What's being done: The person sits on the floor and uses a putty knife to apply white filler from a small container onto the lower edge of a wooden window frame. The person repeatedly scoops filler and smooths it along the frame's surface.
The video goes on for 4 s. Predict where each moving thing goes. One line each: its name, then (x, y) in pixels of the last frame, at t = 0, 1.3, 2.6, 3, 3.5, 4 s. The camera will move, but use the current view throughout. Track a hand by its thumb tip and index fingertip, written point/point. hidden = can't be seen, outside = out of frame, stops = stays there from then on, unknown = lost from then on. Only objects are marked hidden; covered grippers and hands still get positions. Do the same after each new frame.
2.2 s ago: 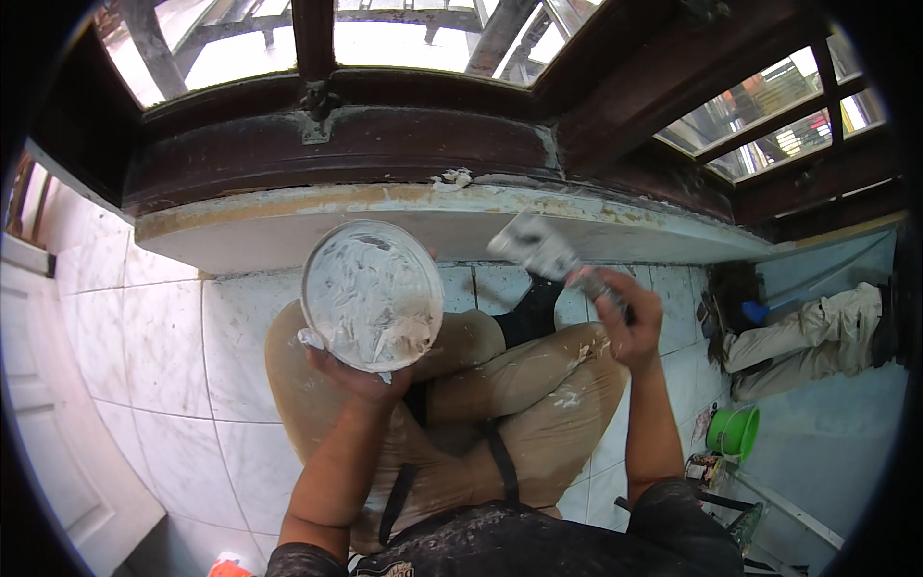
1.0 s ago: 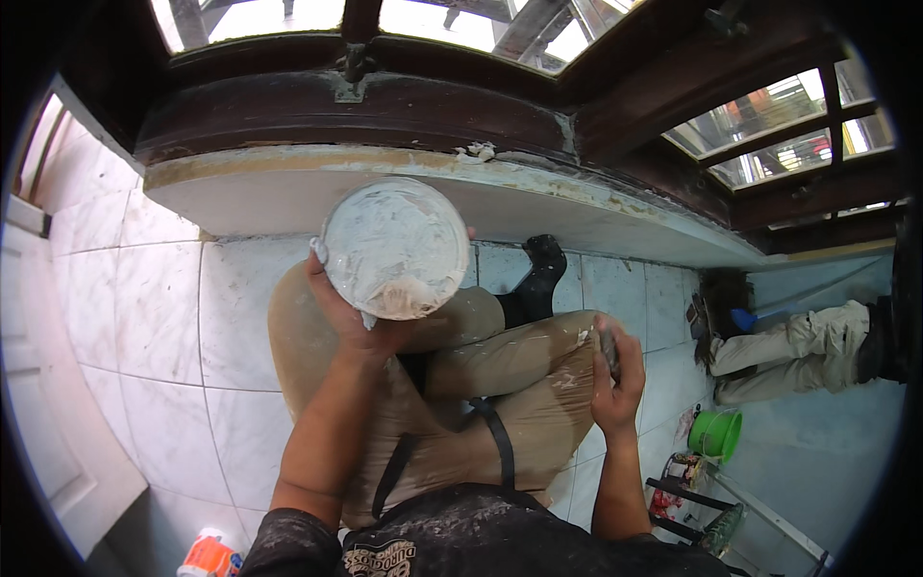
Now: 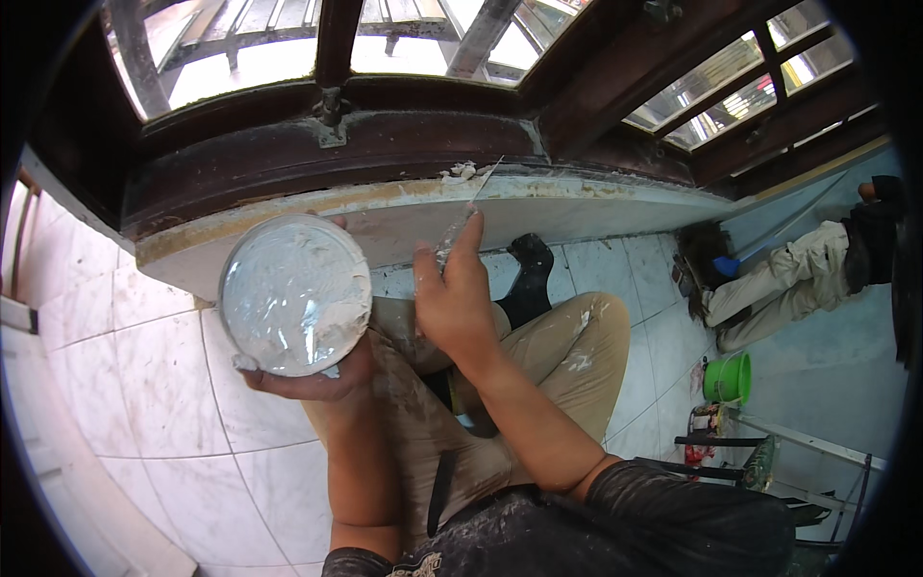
round plastic lid with white filler: (296, 294) (262, 321) (252, 321) (250, 323) (257, 316) (267, 314)
putty knife: (463, 219) (489, 229) (385, 230) (453, 228) (473, 223) (493, 185)
left hand: (229, 377)/(249, 242) (216, 420)/(220, 272) (210, 413)/(214, 271) (210, 416)/(207, 277) (214, 410)/(206, 280) (220, 400)/(218, 280)
right hand: (422, 247)/(469, 216) (455, 263)/(485, 233) (361, 286)/(400, 233) (429, 289)/(452, 240) (490, 263)/(488, 222) (523, 205)/(510, 176)

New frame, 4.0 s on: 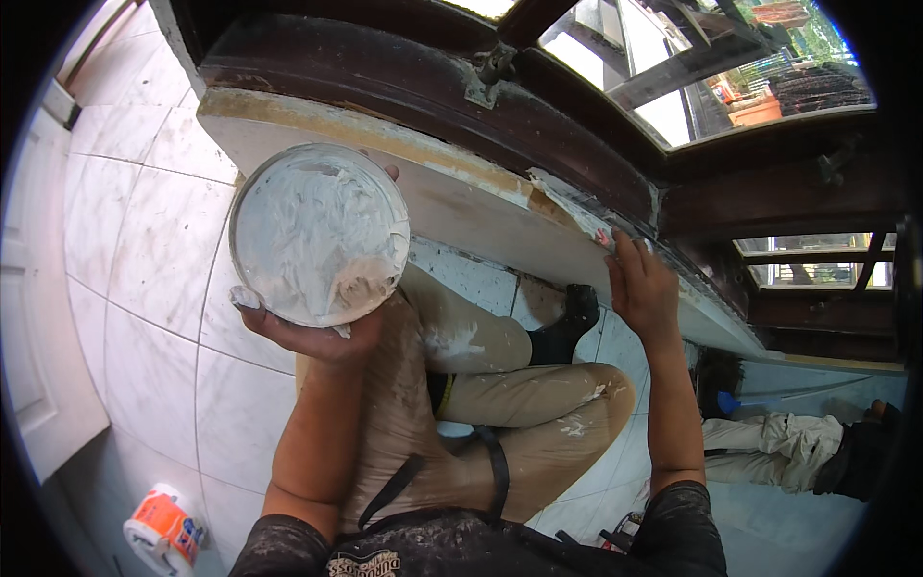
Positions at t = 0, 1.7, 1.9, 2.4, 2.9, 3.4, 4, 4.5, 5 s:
round plastic lid with white filler: (319, 235) (329, 238) (339, 235) (356, 235) (387, 259) (365, 242) (351, 236) (355, 233) (347, 234)
putty knife: (594, 228) (609, 247) (613, 248) (602, 263) (511, 335) (602, 297) (598, 227) (609, 239) (631, 252)
left hand: (220, 302)/(282, 171) (223, 304)/(284, 173) (233, 296)/(301, 170) (262, 274)/(319, 172) (385, 350)/(325, 247) (297, 274)/(335, 179) (250, 267)/(327, 167) (249, 274)/(321, 163) (241, 280)/(313, 165)
right hand: (610, 262)/(616, 229) (618, 279)/(629, 251) (623, 283)/(633, 255) (599, 311)/(613, 275) (551, 378)/(527, 349) (602, 344)/(619, 310) (615, 262)/(621, 233) (624, 276)/(632, 246) (644, 286)/(652, 260)

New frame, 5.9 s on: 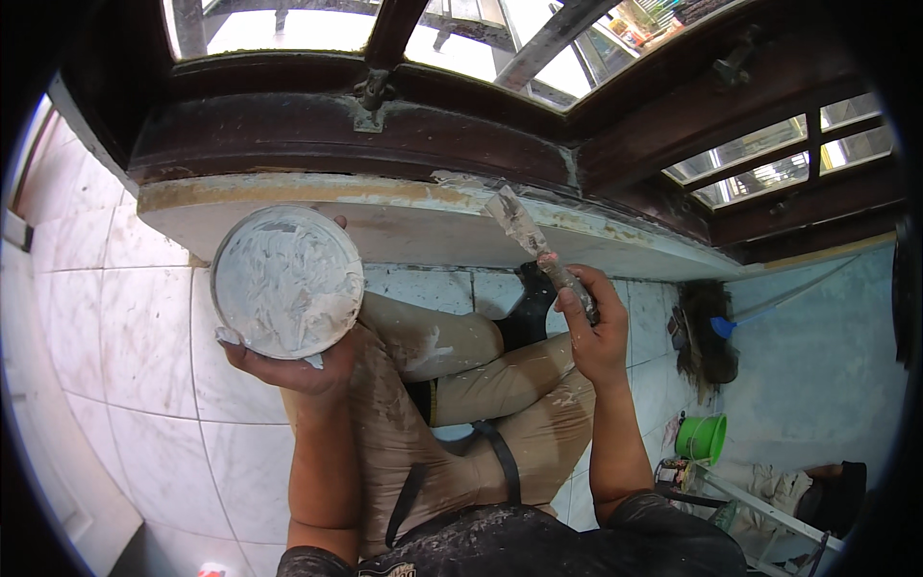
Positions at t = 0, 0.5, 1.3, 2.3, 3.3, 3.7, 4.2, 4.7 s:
round plastic lid with white filler: (287, 281) (320, 283) (310, 277) (215, 302) (444, 469) (528, 374) (465, 355) (384, 297)
putty knife: (542, 254) (493, 301) (534, 257) (344, 229) (621, 448) (641, 382) (555, 380) (519, 361)
left hand: (211, 343)/(242, 227) (239, 329)/(290, 233) (222, 320)/(292, 219) (168, 365)/(197, 252) outside/(392, 376) (420, 480)/(498, 321) (447, 419)/(433, 283) (313, 334)/(349, 271)
right hand: (559, 291)/(562, 271) (531, 328)/(512, 312) (530, 301)/(540, 275) (298, 287)/(346, 230) (626, 478)/(636, 454) (660, 404)/(657, 377) (593, 375)/(563, 376) (560, 362)/(523, 366)

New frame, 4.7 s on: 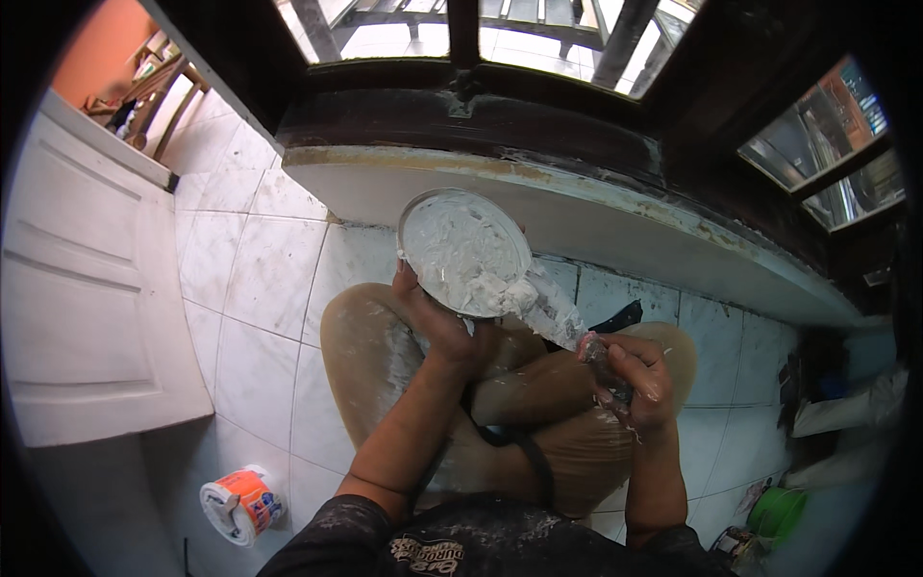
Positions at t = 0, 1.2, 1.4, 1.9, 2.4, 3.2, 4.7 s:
round plastic lid with white filler: (464, 252) (387, 248) stops
putty knife: (574, 335) (577, 187) (577, 187) (585, 184) (588, 183) (615, 188) (623, 193)
left hand: (396, 266)/(441, 228) (335, 281)/(348, 232) (340, 266)/(369, 224) (398, 280)/(354, 244) (402, 277)/(357, 242) (430, 270)/(354, 243) (332, 264)/(375, 209)
right hand: (613, 344)/(579, 343) (600, 213)/(588, 179) (601, 208)/(587, 175) (605, 202)/(596, 173) (611, 202)/(606, 172) (641, 207)/(640, 187) (645, 214)/(639, 190)

